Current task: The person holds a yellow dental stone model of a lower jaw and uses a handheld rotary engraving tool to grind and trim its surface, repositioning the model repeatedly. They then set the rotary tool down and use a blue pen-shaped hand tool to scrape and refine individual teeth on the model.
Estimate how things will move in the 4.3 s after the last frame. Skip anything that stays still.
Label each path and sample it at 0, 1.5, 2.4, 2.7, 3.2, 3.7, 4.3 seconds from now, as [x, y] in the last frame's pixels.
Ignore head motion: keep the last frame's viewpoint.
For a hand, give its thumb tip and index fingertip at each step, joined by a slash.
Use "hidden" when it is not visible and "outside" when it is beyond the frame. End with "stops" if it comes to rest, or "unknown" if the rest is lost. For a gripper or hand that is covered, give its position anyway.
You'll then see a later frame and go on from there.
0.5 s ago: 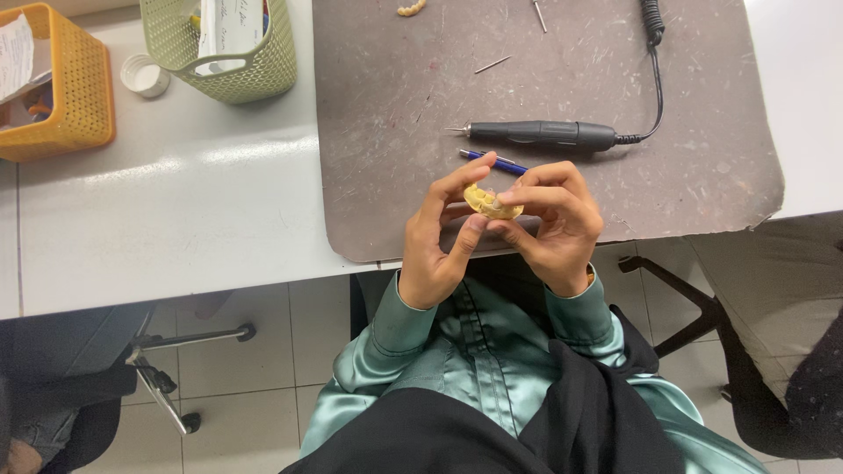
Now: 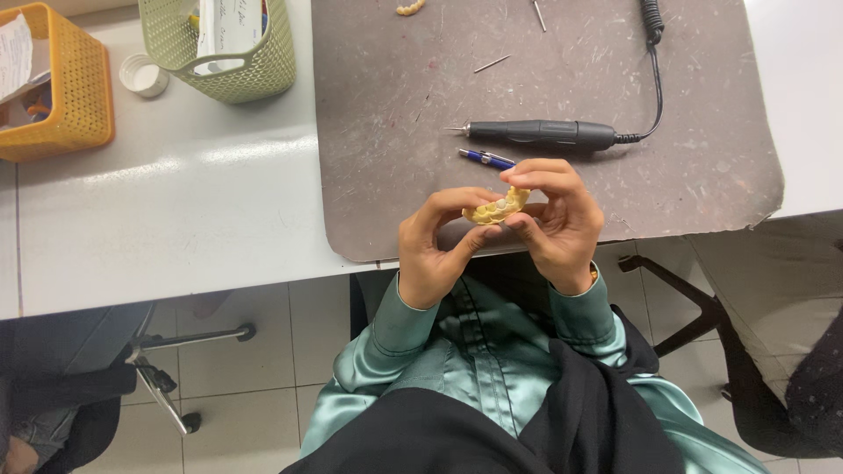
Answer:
yellow dental stone jaw model: [497, 208] [481, 195] [485, 194] [477, 197] [454, 200] [459, 227] [468, 248]
blue pen-shaped hand tool: [502, 163] [502, 163] [502, 163] [502, 163] [528, 169] [645, 221] [632, 294]
left hand: [495, 229]/[481, 200] [477, 210]/[460, 160] [482, 207]/[471, 160] [476, 211]/[462, 162] [438, 201]/[442, 160] [445, 234]/[462, 201] [478, 281]/[453, 213]
right hand: [509, 218]/[520, 174] [489, 215]/[502, 192] [504, 205]/[508, 198] [513, 199]/[511, 181] [538, 180]/[528, 156] [639, 238]/[573, 232] [593, 305]/[590, 266]

